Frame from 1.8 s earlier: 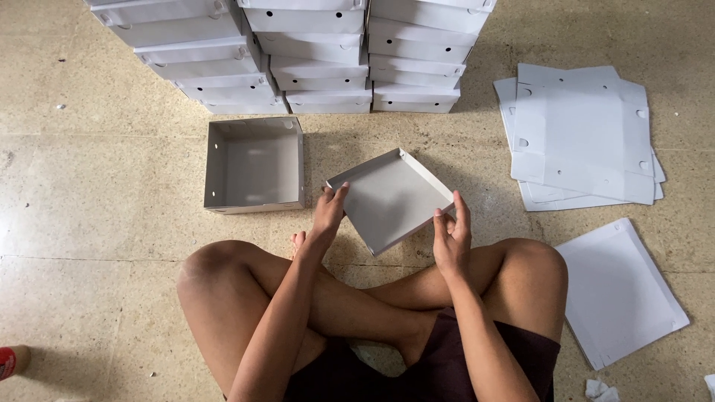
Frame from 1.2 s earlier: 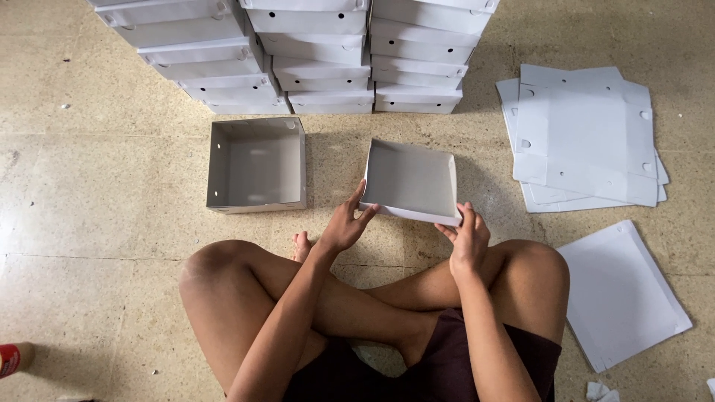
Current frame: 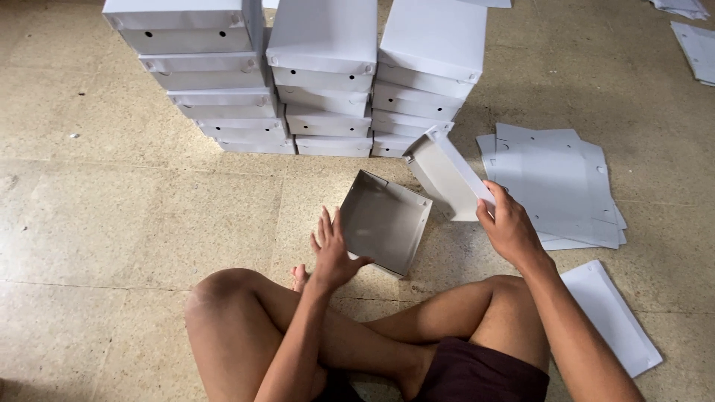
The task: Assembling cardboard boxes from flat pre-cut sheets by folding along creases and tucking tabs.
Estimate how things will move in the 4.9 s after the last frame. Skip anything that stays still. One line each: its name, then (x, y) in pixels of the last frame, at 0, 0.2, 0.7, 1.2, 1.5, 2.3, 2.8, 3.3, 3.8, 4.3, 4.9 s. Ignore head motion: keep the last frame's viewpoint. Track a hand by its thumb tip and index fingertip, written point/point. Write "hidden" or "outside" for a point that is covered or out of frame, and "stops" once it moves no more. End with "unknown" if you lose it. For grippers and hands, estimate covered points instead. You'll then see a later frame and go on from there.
white cardboard box lid: (449, 173) (410, 164) (383, 206) (398, 209) (394, 206) (379, 217) (268, 187) (305, 174) hidden hidden hidden
cardboard box base: (383, 223) (386, 222) (380, 244) (391, 248) (390, 246) (378, 246) (303, 205) (314, 197) hidden hidden hidden
left hand: (376, 264)/(342, 209) (364, 259)/(336, 218) (357, 243)/(326, 213) (353, 244)/(357, 214) (370, 255)/(353, 225) (391, 277)/(395, 238) (303, 228)/(276, 201) (341, 227)/(328, 200) (515, 244)/(520, 221) (528, 238)/(534, 215) (525, 216)/(526, 217)
right hand: (481, 204)/(486, 185) (444, 188)/(445, 169) (409, 252)/(404, 236) (414, 267)/(416, 232) (424, 254)/(430, 225) (403, 248)/(421, 228) (413, 253)/(418, 244) (518, 251)/(521, 238) (579, 311)/(582, 302) (575, 304)/(582, 295) (569, 309)/(580, 300)

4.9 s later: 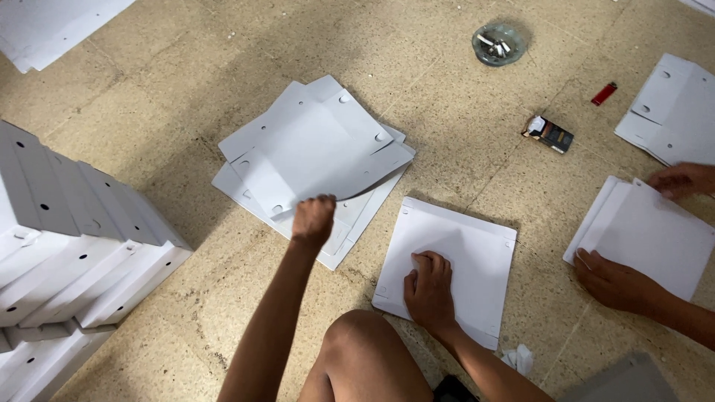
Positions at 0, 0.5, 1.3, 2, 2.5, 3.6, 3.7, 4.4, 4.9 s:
pre-cut cardboard box blank: (307, 151) (295, 155) (258, 97) (333, 173) (343, 155) (378, 179) (369, 177) (355, 184) (346, 167)
pre-cut white cardboard sheet: hidden hidden (280, 158) (311, 197) (336, 230) (356, 130) (358, 120) (321, 129) (367, 225)
left hand: (322, 208)/(325, 206) (298, 198)/(303, 190) (230, 128)/(230, 124) (318, 218)/(330, 207) (339, 195)/(339, 192) (385, 217)/(385, 215) (375, 213)/(375, 210) (371, 226)/(372, 223) (363, 260)/(356, 227)
right hand: (412, 277)/(413, 260) (410, 279)/(411, 260) (414, 277)/(415, 259) (412, 277)/(413, 258) (412, 276)/(412, 258) (415, 277)/(417, 255) (411, 277)/(417, 249) (410, 249)/(433, 207) (402, 201)/(376, 178)

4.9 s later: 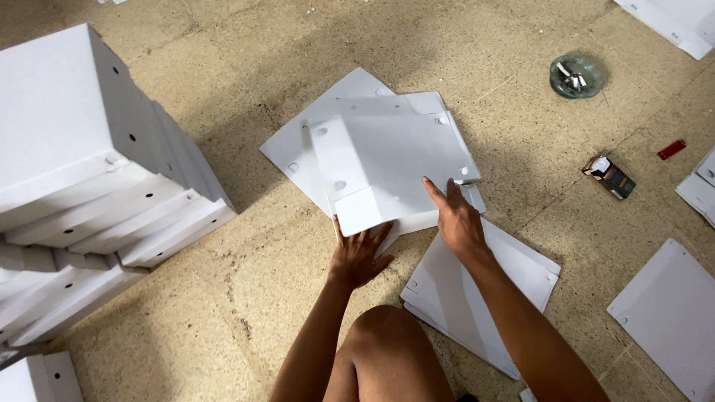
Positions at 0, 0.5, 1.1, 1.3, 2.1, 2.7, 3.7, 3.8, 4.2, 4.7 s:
pre-cut cardboard box blank: (393, 162) (364, 152) (377, 131) (407, 112) (336, 330) (244, 347) (238, 336) (228, 335) (188, 346) (197, 380)
pre-cut white cardboard sheet: (408, 223) (385, 200) (358, 174) stops
left hand: (390, 257)/(391, 223) (394, 237)/(397, 216) (396, 218)/(384, 196) (394, 215)/(386, 186) (231, 365)/(193, 315) outside/(188, 400) outside/(218, 389) outside/(214, 393) outside/(195, 400) (272, 394)/(266, 362)
right hand: (444, 207)/(424, 179) (426, 193)/(409, 174) (435, 165)/(435, 137) (464, 141)/(471, 107) (405, 297)/(408, 286) (331, 301)/(318, 289) (304, 344)/(305, 336) (303, 340)/(303, 330) (275, 385)/(254, 341) (277, 355)/(287, 318)

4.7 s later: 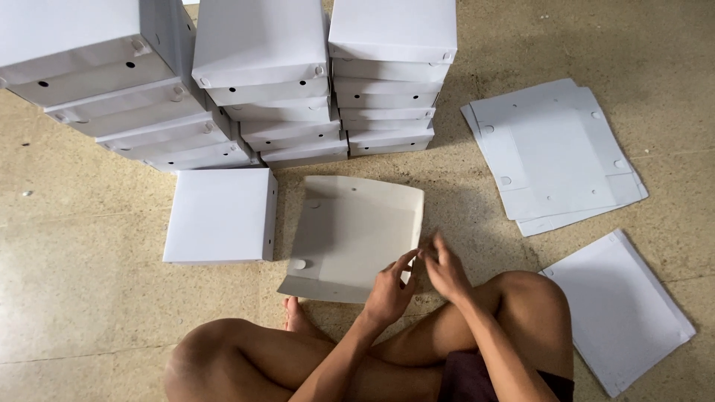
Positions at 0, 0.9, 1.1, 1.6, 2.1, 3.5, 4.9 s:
pre-cut cardboard box blank: (355, 239) (338, 227) (341, 227) (341, 227) (341, 227) (335, 227) (353, 245)
left hand: (413, 277)/(417, 252) (398, 266)/(394, 258) (392, 266)/(394, 258) (388, 266)/(394, 257) (386, 266)/(395, 259) (389, 267)/(390, 251) (408, 232)/(412, 221)
right hand: (422, 254)/(434, 234) (401, 261)/(403, 248) (402, 260)/(403, 250) (402, 258)/(402, 251) (402, 257)/(403, 249) (397, 267)/(393, 258) (420, 230)/(420, 230)

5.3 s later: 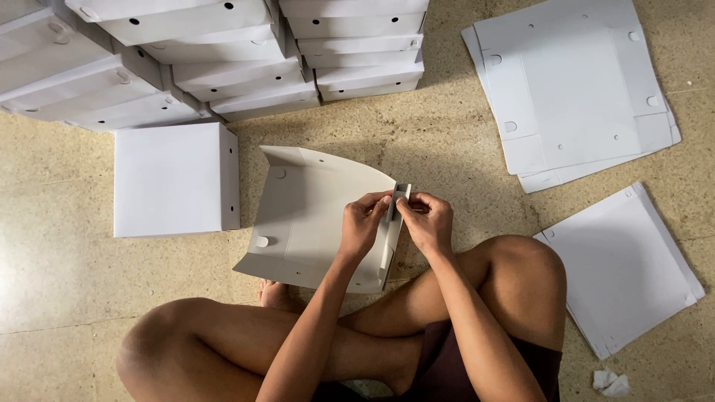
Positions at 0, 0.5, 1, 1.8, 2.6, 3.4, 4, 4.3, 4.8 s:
pre-cut cardboard box blank: (321, 220) (320, 222) (321, 223) (329, 196) (348, 227) (346, 218) (350, 235) (347, 234) (345, 229)
left hand: (388, 199)/(393, 195) (389, 199)/(391, 198) (393, 206)/(393, 202) (404, 219)/(413, 207) (291, 201)/(271, 171) (358, 188)/(361, 159) (287, 183)/(275, 162) (299, 172)/(299, 161) (273, 176)/(274, 175)
right hand: (400, 203)/(402, 203) (395, 203)/(399, 206) (394, 203)/(398, 207) (418, 216)/(405, 191) (405, 208)/(421, 188) (394, 174)/(385, 171) (377, 180)/(375, 178) (371, 175)/(380, 169) (392, 163)/(390, 172)

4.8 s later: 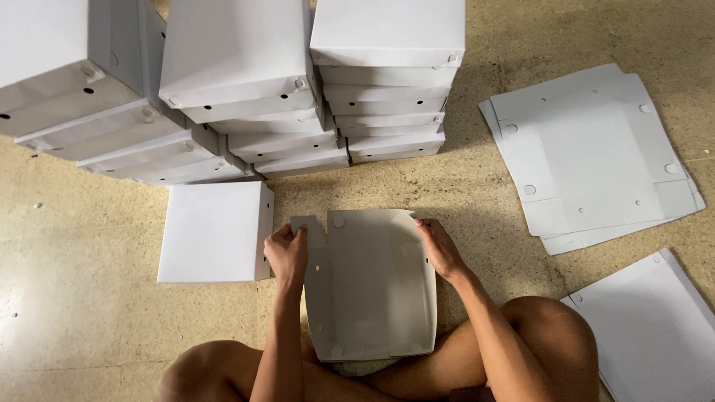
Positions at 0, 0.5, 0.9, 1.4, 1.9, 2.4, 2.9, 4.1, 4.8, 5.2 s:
pre-cut cardboard box blank: (370, 285) (371, 286) (368, 288) (360, 285) (360, 282) (364, 279) (363, 270) (375, 293) (374, 248) (342, 275)
left hand: (303, 232)/(304, 230) (321, 229)/(316, 213) (319, 232)/(302, 209) (312, 224)/(313, 207) (310, 219)/(310, 223) (331, 225)/(332, 206) (339, 202)/(338, 199) (338, 212)/(343, 216) (404, 316)/(400, 291) (398, 310)/(394, 280)
right hand: (415, 221)/(413, 229) (407, 232)/(403, 235) (409, 230)/(409, 224) (401, 234)/(393, 221) (410, 226)/(406, 233) (404, 236)/(389, 234) (408, 236)/(405, 218) (413, 239)/(407, 244) (421, 294)/(428, 309) (413, 304)/(412, 292)

